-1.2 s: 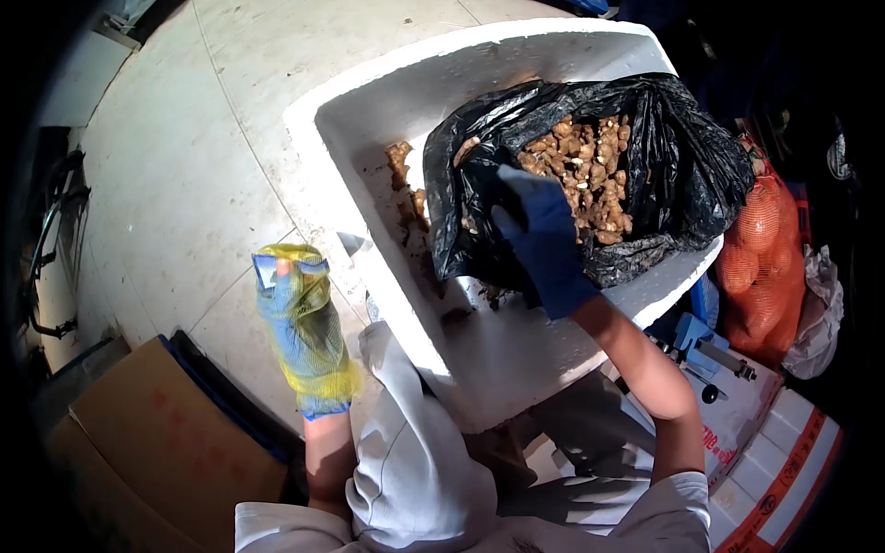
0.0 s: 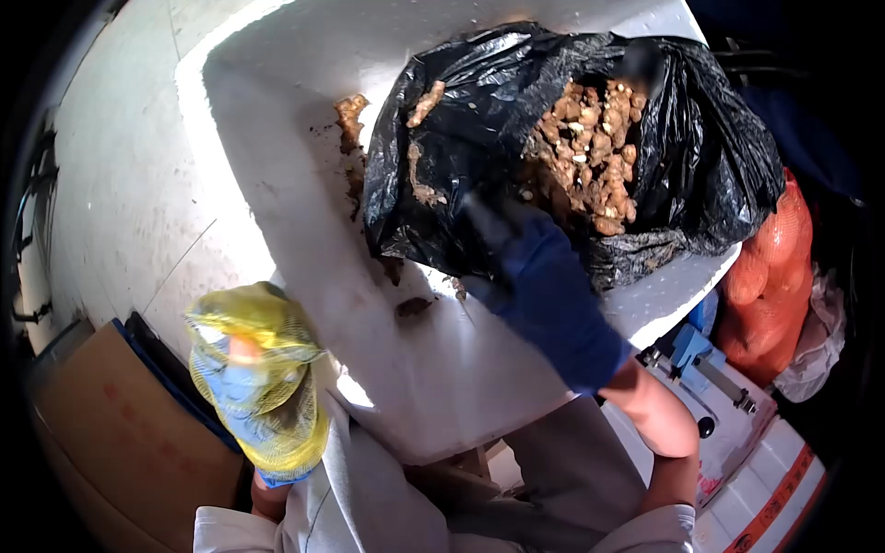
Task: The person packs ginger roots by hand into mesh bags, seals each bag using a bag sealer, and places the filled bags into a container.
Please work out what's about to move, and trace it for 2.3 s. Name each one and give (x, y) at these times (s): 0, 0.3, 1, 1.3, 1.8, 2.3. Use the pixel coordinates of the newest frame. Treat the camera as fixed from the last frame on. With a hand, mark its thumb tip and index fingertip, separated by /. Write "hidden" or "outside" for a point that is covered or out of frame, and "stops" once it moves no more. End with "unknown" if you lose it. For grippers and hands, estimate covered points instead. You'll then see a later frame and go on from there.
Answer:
yellow mesh bag: (257, 380) (254, 377) (398, 372) (480, 346) (402, 279) (395, 286)
black plastic bag: (567, 155) (588, 178) (628, 171) (612, 193) stops
left hand: (249, 345)/(262, 309) (254, 364)/(264, 324) (414, 349)/(406, 281) (544, 292)/(518, 268) (457, 196)/(457, 182) (448, 201)/(452, 189)
right hand: (493, 245)/(504, 192) (642, 464)/(660, 432) (676, 160)/(667, 148) (574, 194)/(573, 164) (585, 176)/(569, 155) (522, 190)/(511, 166)

